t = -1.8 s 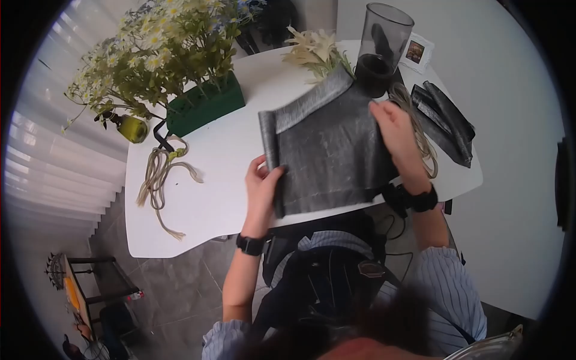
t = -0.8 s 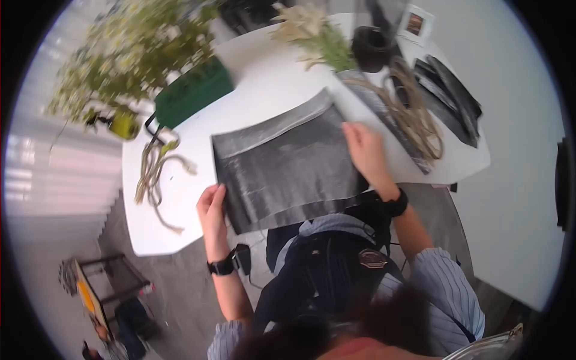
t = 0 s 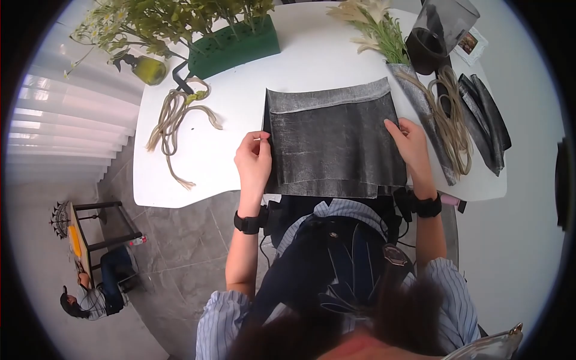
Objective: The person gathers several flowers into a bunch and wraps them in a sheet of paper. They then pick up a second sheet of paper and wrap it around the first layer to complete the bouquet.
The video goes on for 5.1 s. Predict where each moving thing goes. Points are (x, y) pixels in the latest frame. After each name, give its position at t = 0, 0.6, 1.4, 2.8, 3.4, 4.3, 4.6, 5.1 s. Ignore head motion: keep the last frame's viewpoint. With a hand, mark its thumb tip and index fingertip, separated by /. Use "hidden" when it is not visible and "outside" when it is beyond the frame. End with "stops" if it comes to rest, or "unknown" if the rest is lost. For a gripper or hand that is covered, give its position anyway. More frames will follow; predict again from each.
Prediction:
dark gray wrapping paper sheet: (331, 144) (326, 144) (321, 141) (318, 135) (321, 136) (311, 155) (310, 148) (317, 138)
left hand: (267, 139)/(265, 138) (271, 134)/(266, 143) (259, 134)/(255, 145) (257, 137)/(252, 131) (262, 138)/(256, 130) (248, 147)/(245, 133) (244, 135)/(242, 119) (244, 124)/(244, 107)
right hand: (388, 122)/(396, 135) (382, 129)/(388, 147) (380, 145)/(395, 158) (428, 131)/(438, 125) (415, 124)/(426, 117) (333, 96)/(338, 96) (334, 83)/(343, 96) (370, 99)/(368, 95)

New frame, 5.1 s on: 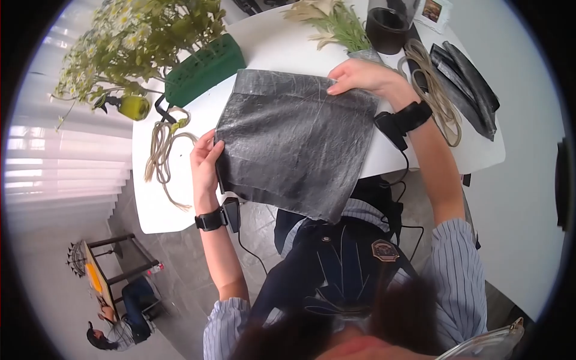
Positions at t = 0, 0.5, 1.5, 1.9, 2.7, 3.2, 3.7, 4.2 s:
dark gray wrapping paper sheet: (293, 142) (291, 131) (314, 111) (300, 143) (316, 139) stops
paper-wrapped lily bouquet: (364, 56) (364, 56) (364, 56) (364, 56) (375, 67) (380, 69) (370, 71) (381, 69)
left hand: (220, 143)/(217, 128) (231, 141)/(230, 125) (245, 156)/(247, 146) (254, 163)/(250, 149) (257, 135)/(255, 127) (379, 49)/(385, 57) (374, 40)/(377, 45) (354, 25)/(359, 27)
right hand: (330, 93)/(330, 89) (280, 154)/(275, 115) (310, 142)/(293, 124) (277, 82)/(275, 75) (398, 100)/(409, 90) (405, 98)/(402, 87) (446, 113)/(430, 101) (461, 154)/(470, 140)

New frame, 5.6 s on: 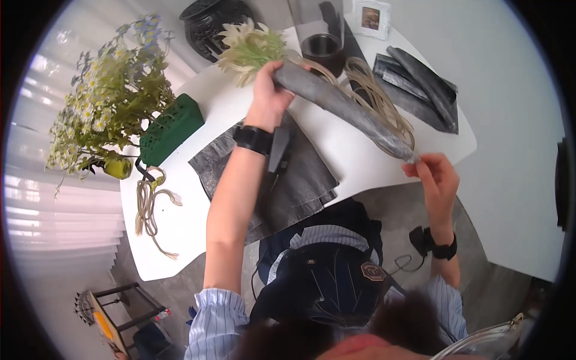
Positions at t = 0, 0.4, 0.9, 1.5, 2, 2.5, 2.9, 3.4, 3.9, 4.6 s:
paper-wrapped lily bouquet: (311, 87) (310, 102) (309, 110) (311, 110) (304, 98) (309, 103) (318, 98) (327, 105) (324, 100) (319, 108)
left hand: (283, 62)/(295, 62) (300, 87)/(299, 78) (314, 105)/(291, 87) (290, 88)/(285, 74) (265, 64)/(288, 60) (283, 75)/(302, 73) (305, 61)/(293, 61) (312, 54)/(269, 55) (278, 67)/(246, 46) (300, 70)/(268, 65)
right hand: (420, 163)/(417, 157) (398, 157)/(402, 138) (321, 133)/(326, 95) (351, 166)/(364, 119) (387, 178)/(373, 170) (359, 166)/(364, 129) (372, 153)/(356, 136) (312, 118)/(311, 88) (326, 103)/(308, 99) (364, 174)/(361, 141)

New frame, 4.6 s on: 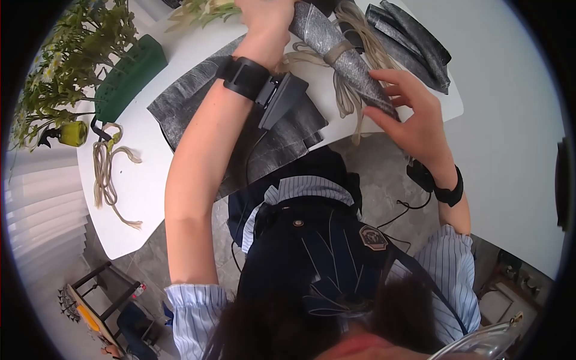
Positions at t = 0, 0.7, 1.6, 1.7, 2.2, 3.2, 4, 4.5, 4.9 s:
dark gray wrapping paper sheet: (252, 135) (252, 135) (252, 135) (252, 135) (252, 135) (212, 118) (180, 97) (190, 126) (199, 116)
paper-wrapped lily bouquet: (320, 31) (323, 33) (304, 19) (311, 28) (302, 32) (298, 27) stops
left hand: outside outside (280, 11)/(256, 9) (265, 24)/(249, 17) (200, 129)/(199, 118) (179, 178)/(173, 162) (112, 179)/(113, 167) (86, 157)/(92, 151) (104, 141)/(106, 133)
right hand: (372, 110)/(373, 71) (386, 95)/(389, 87) (327, 58)/(320, 18) (334, 66)/(326, 31) (332, 63)/(315, 33) (209, 194)/(191, 149) outside outside outside

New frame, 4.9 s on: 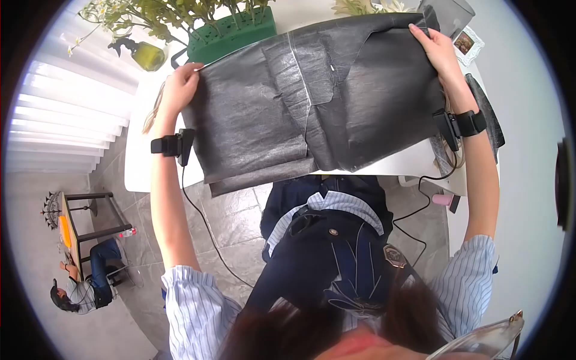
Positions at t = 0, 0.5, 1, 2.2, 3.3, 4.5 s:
dark gray wrapping paper sheet: (311, 101) (311, 105) (306, 118) (361, 99) (363, 105) (369, 102)
left hand: (196, 74)/(199, 69) (270, 156)/(247, 111) unknown
right hand: (410, 27)/(409, 36) (412, 88)/(410, 65) (414, 105)/(418, 86) (405, 142)/(417, 129) (355, 115)/(358, 83) (385, 110)/(387, 113)

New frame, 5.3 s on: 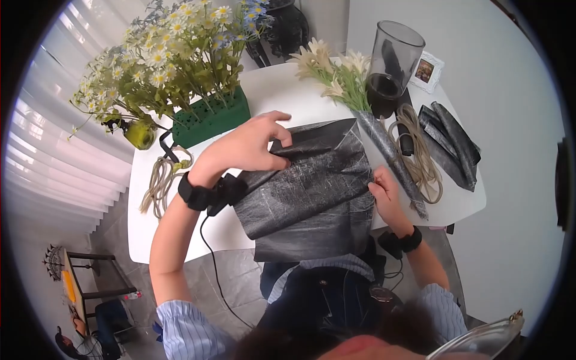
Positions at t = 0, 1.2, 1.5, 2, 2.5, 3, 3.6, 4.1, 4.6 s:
dark gray wrapping paper sheet: (311, 187) (301, 189) (287, 204) (288, 197) (284, 199) (294, 203) (280, 183) (283, 181) (277, 171)
left hand: (288, 166)/(282, 147) (277, 113)/(287, 104) (275, 130)/(278, 133) (266, 141)/(266, 136) (263, 143)/(263, 136) (246, 156)/(245, 154) (269, 128)/(267, 114) (311, 197)/(301, 164) (298, 184)/(297, 158)
right hand: (369, 184)/(374, 185) (323, 157)/(325, 145) (316, 127)/(325, 122) (335, 124)/(353, 123) (333, 140)/(344, 140) (337, 147)/(343, 143) (323, 131)/(330, 128) (325, 130)/(332, 126) (324, 129)/(330, 124)

